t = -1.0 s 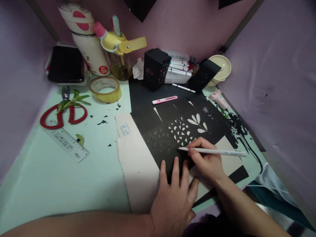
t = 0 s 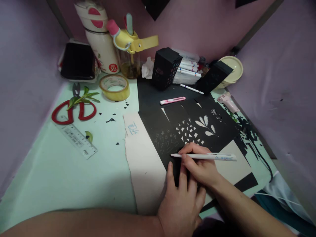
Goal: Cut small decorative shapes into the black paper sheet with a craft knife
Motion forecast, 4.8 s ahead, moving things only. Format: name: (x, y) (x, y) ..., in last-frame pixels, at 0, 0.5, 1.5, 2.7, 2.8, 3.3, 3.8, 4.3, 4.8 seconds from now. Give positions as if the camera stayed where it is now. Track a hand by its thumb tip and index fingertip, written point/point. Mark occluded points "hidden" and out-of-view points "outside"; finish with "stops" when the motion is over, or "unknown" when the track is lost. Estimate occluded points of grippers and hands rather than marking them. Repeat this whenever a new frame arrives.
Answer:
right hand: (183, 153)/(181, 157) (181, 155)/(178, 158) (182, 158)/(180, 162) (184, 156)/(183, 162) (184, 156)/(184, 162) (185, 154)/(183, 158) (185, 155)/(184, 161) (182, 155)/(180, 159) (182, 158)/(179, 162)

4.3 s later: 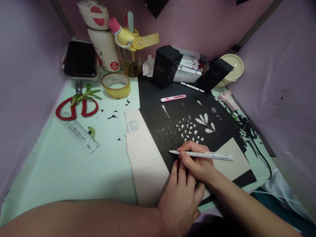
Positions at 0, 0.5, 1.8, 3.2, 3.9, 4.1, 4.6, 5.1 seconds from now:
white pen: (201, 155) (201, 156) (217, 155) (198, 158) (197, 159) (198, 158) stops
left hand: (202, 211)/(204, 174) (202, 210)/(203, 175) (197, 219)/(202, 185) (195, 207)/(197, 180) (195, 208)/(195, 177) (194, 209)/(195, 177) (194, 212)/(197, 181) (195, 207)/(196, 180)
right hand: (182, 151)/(179, 155) (181, 153)/(179, 157) (192, 148)/(192, 146) (178, 158)/(179, 163) (176, 156)/(177, 160) (177, 156)/(178, 160) (178, 155)/(179, 160) (179, 157)/(181, 163)

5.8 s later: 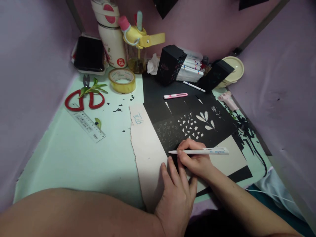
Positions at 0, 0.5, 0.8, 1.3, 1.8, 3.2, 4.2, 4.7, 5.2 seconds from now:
white pen: (199, 152) (200, 152) (212, 150) (217, 150) (207, 153) (203, 156) (207, 157) (205, 156) (203, 156)
left hand: (194, 195)/(195, 170) (194, 192)/(195, 170) (196, 193)/(196, 173) (197, 195)/(197, 177) (194, 188)/(192, 172) stops
right hand: (179, 151)/(180, 155) (180, 150)/(182, 155) (188, 145)/(189, 150) (193, 141)/(192, 142) (186, 152)/(185, 154) (182, 150)/(181, 155) (185, 151)/(184, 157) (184, 150)/(182, 155) (183, 151)/(182, 155)

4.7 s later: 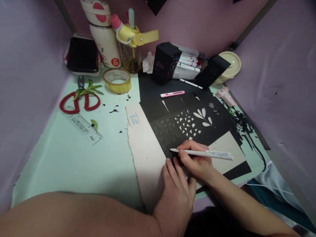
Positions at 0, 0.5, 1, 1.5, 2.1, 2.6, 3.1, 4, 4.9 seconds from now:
white pen: (202, 153) (201, 154) (215, 154) (217, 150) (207, 148) (204, 146) (201, 146) (201, 146) (205, 147)
left hand: (193, 187)/(190, 169) (193, 187)/(190, 170) (194, 187)/(192, 171) (192, 191)/(194, 172) (189, 194)/(196, 171) (190, 192)/(195, 171) (190, 189)/(194, 169) (189, 189)/(193, 169) (188, 191)/(192, 168)
right hand: (181, 149)/(179, 153) (181, 149)/(179, 153) (189, 147)/(187, 151) (193, 146)/(192, 145) (188, 145)/(185, 145) (185, 144)/(182, 147) (183, 144)/(179, 146) (183, 144)/(180, 146) (186, 145)/(185, 149)

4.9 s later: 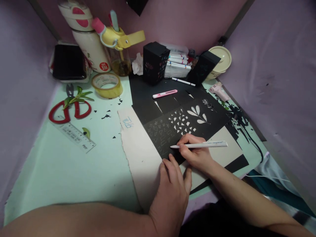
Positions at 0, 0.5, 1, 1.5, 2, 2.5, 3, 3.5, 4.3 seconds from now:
white pen: (199, 145) (198, 147) (200, 146) (210, 140) (202, 138) (199, 140) stops
left hand: (187, 190)/(189, 167) (187, 189)/(189, 166) (187, 190)/(189, 167) (188, 194)/(191, 166) (187, 200)/(191, 166) stops
right hand: (180, 145)/(180, 149) (180, 147)/(179, 152) (181, 145)/(179, 150) (188, 139)/(187, 140) (183, 140)/(181, 142) (181, 142)/(178, 144) (180, 142)/(177, 143) (181, 143)/(179, 146) (180, 141)/(177, 143)

